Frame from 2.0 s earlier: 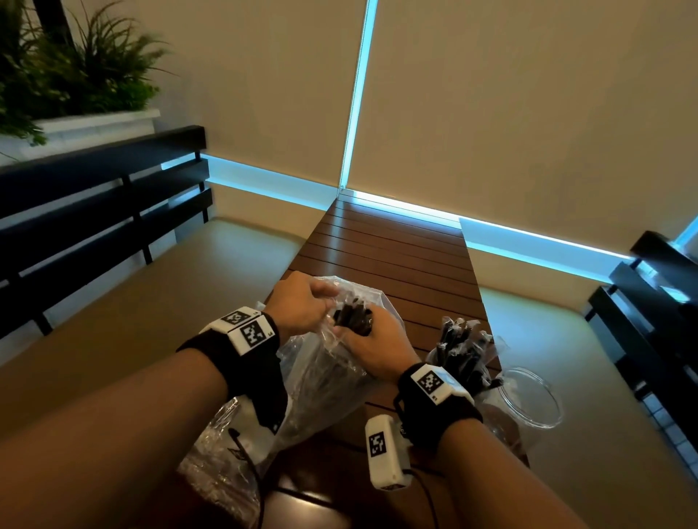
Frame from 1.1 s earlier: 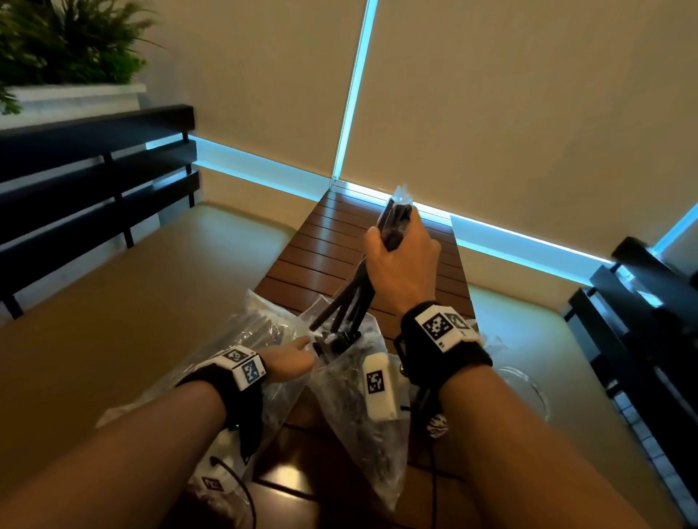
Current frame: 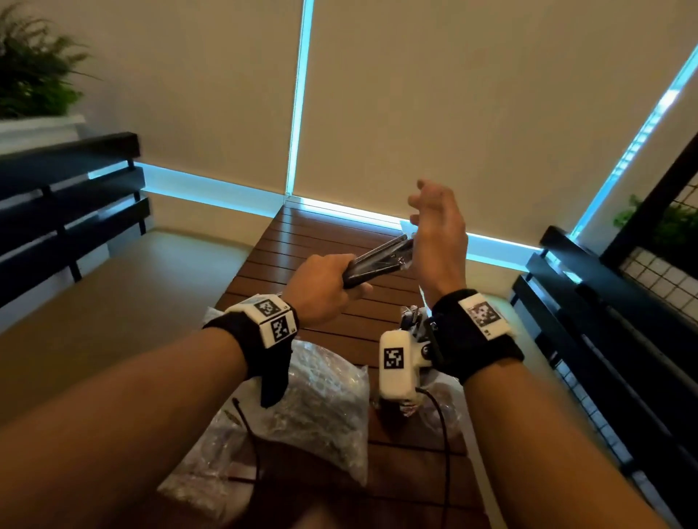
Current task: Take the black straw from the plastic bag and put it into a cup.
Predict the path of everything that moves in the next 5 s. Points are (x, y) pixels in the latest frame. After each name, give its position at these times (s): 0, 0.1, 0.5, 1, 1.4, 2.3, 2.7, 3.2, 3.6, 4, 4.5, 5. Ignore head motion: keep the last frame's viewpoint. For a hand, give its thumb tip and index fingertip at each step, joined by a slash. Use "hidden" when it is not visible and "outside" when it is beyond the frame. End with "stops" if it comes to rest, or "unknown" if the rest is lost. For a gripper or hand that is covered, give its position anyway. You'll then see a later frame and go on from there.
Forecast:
clear plastic bag of black straws: (311, 401) (311, 401) (311, 401) (311, 401) (311, 401) (311, 401) (311, 401) (311, 401) (311, 401) (311, 401) (243, 393) (274, 355)
bunch of wrapped black straws: (360, 269) (366, 273) (387, 255) (436, 279) (448, 274) (442, 311) (422, 340) (392, 360) (386, 346) hidden hidden hidden
left hand: (373, 284)/(361, 279) (383, 285)/(371, 278) (418, 260)/(395, 267) (465, 273)/(447, 281) (478, 268)/(461, 277) (484, 311)/(450, 238) (456, 304)/(464, 304) (427, 330)/(432, 313) (416, 287)/(414, 290) (255, 299)/(240, 301) (219, 358)/(215, 356) (272, 298)/(243, 314)
right hand: (428, 185)/(410, 187) (406, 202)/(376, 223) (462, 286)/(462, 277) (447, 345)/(442, 344) (447, 340)/(436, 346) (437, 340)/(430, 341) (436, 338)/(430, 341) (416, 333)/(407, 334) (408, 321)/(411, 334) (365, 306)/(367, 306) (226, 364)/(253, 330) (300, 314)/(296, 300)

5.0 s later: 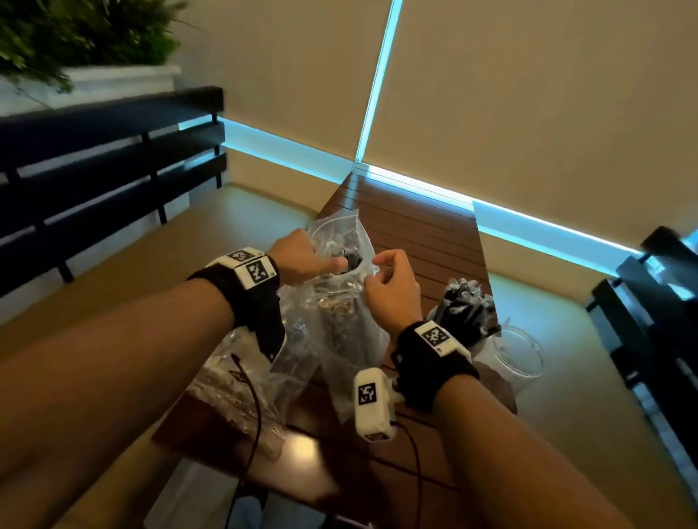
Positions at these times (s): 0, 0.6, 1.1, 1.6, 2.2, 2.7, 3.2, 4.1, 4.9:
clear plastic bag of black straws: (344, 316) (347, 340) (338, 341) (340, 343) (342, 328) (337, 334) (341, 337) (343, 330) (343, 329)
bunch of wrapped black straws: hidden (370, 303) (360, 308) (363, 304) (375, 289) (369, 293) (369, 297) (373, 292) (422, 220)
left hand: (348, 259)/(317, 271) (338, 277)/(328, 266) (342, 288)/(347, 277) (361, 288)/(362, 289) (334, 251)/(349, 269) (333, 271)/(350, 275) (333, 271)/(347, 275) (332, 268)/(336, 268) (315, 281)/(328, 272)
right hand: (375, 280)/(373, 265) (374, 317)/(383, 311) (347, 318)/(356, 327) (352, 305)/(355, 312) (365, 266)/(369, 276) (356, 288)/(363, 287) (347, 291)/(352, 295) (371, 265)/(368, 264) (461, 116)/(452, 142)

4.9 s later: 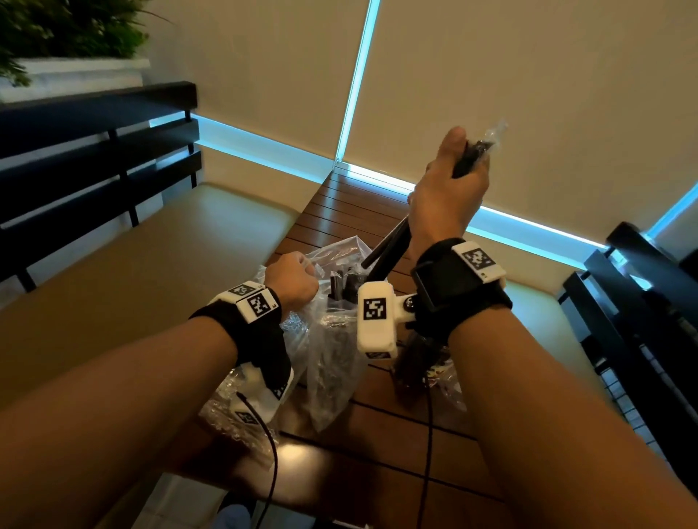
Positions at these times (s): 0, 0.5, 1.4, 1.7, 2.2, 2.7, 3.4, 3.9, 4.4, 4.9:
clear plastic bag of black straws: (333, 333) (330, 342) (340, 328) (357, 329) (336, 334) (354, 347) stops
bunch of wrapped black straws: (412, 224) (348, 258) (379, 229) (426, 194) (467, 179) (492, 205) (518, 225) (536, 220) (508, 215) (482, 220)
left hand: (304, 285)/(317, 276) (311, 277)/(317, 278) (328, 276)/(339, 273) (315, 288)/(330, 284) (316, 277)/(298, 247) (376, 235)/(371, 247) (393, 210)/(400, 246) (389, 228)/(396, 240) (392, 226)/(423, 257) (417, 195)/(443, 262)
right hand: (450, 121)/(441, 146) (335, 271)/(339, 271) (367, 231)/(364, 226) (417, 172)/(417, 159) (471, 157)/(473, 149) (499, 181)/(497, 176) (522, 192)/(509, 200) (542, 186)/(533, 193) (491, 190)/(494, 196) (447, 206)/(451, 218)

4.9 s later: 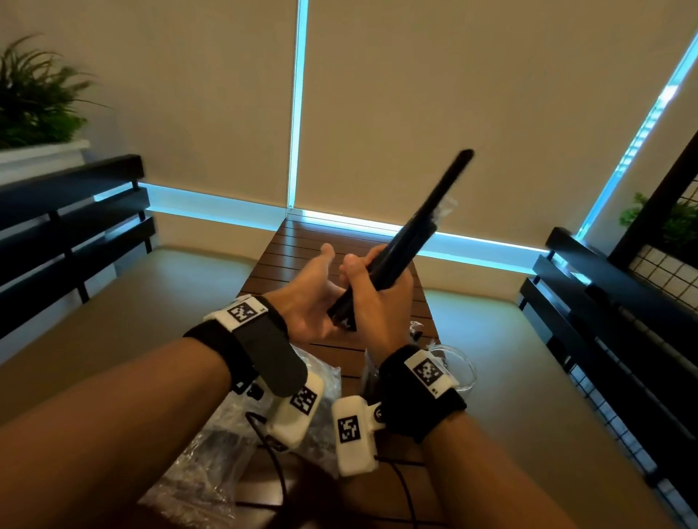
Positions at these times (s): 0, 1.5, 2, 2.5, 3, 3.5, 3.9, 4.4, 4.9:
clear plastic bag of black straws: (289, 414) (289, 414) (289, 414) (289, 414) (289, 414) (289, 414) (289, 414) (289, 414) (258, 371)
bunch of wrapped black straws: (390, 260) (395, 261) (383, 287) (375, 283) (365, 298) (395, 340) (387, 359) (373, 342) hidden
left hand: (332, 245)/(371, 299) (422, 166)/(399, 213) (388, 199)/(378, 230) (363, 191)/(365, 221) (366, 212)/(361, 241) (412, 300)/(407, 313) (416, 329)/(420, 305) (311, 294)/(316, 282) (202, 386)/(184, 387)
right hand: (352, 254)/(359, 263) (366, 311)/(390, 269) (409, 356)/(410, 333) (396, 365)/(406, 321) (389, 347)/(406, 317) (389, 352)/(400, 323) (390, 359)/(395, 322) (389, 322)/(390, 285) (226, 407)/(199, 386)

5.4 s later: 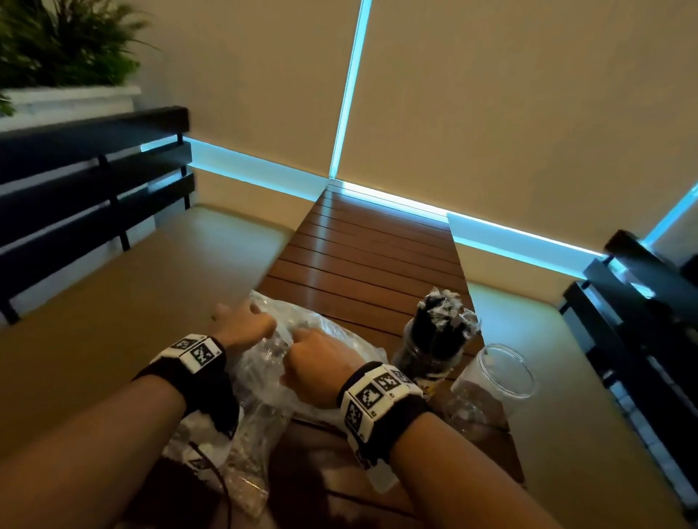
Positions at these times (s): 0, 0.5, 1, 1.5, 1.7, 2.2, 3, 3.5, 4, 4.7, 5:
clear plastic bag of black straws: (311, 365) (361, 384) (369, 399) (355, 391) (356, 390) (359, 375) (354, 375) (349, 399) stops
thick bunch of wrapped black straws: hidden hidden (355, 342) (351, 349) (353, 349) (370, 331) (428, 277) (490, 248) (450, 251) (431, 255) (439, 262)
left hand: (271, 332)/(262, 321) (329, 312)/(329, 284) (321, 335)/(312, 334) (339, 334)/(339, 346) (337, 341)/(342, 343) (329, 332)/(356, 317) (315, 307)/(317, 312) (371, 280)/(376, 218) (445, 272)/(456, 263) (467, 254)/(443, 255) (477, 254)/(455, 254)
right hand: (280, 375)/(292, 370) (345, 339)/(347, 346) (349, 358)/(364, 336) (341, 350)/(345, 334) (334, 347)/(337, 332) (345, 305)/(361, 304) (449, 206)/(462, 211) (533, 175)/(555, 183) (565, 176)/(542, 189) (419, 349)/(463, 294) (424, 335)/(454, 305)

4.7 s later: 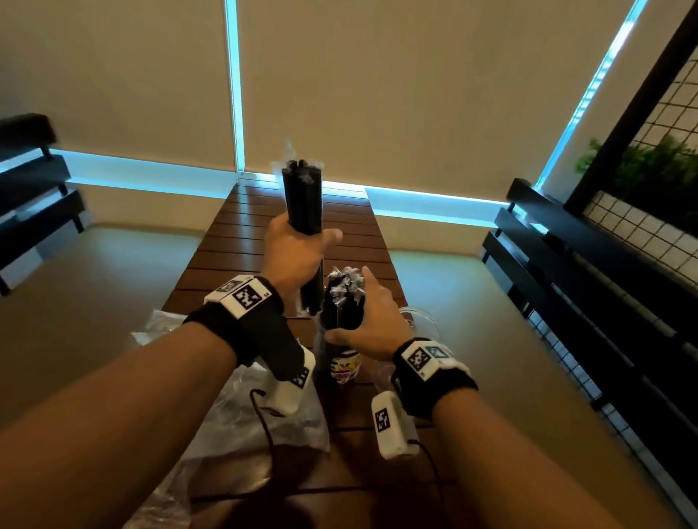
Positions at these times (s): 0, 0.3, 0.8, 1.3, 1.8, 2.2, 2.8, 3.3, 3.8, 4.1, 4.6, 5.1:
clear plastic bag of black straws: (256, 404) (256, 404) (256, 404) (256, 404) (256, 404) (256, 404) (256, 404) (256, 404) (256, 404) (167, 401) (206, 382) (233, 384)
thick bunch of wrapped black straws: (306, 238) (321, 242) (295, 233) (324, 239) (308, 264) (318, 288) (320, 314) (313, 319) hidden hidden hidden hidden
left hand: (343, 230)/(316, 235) (355, 227)/(335, 232) (325, 216)/(313, 216) (353, 236)/(334, 237) (340, 259)/(324, 262) (351, 284)/(333, 279) (334, 273)/(340, 253) (337, 282)/(328, 252) (119, 364)/(92, 371) (157, 379)/(94, 364) (193, 332)/(178, 343) (197, 364)/(194, 357)
right hand: (319, 332)/(359, 268) (328, 317)/(354, 281) (330, 318)/(365, 275) (323, 318)/(355, 286) (305, 315)/(346, 274) (302, 323)/(342, 274) (303, 324)/(370, 265) (300, 319)/(355, 264) (125, 374)/(182, 318) (193, 361)/(190, 341) (224, 336)/(215, 342) (222, 372)/(223, 341)

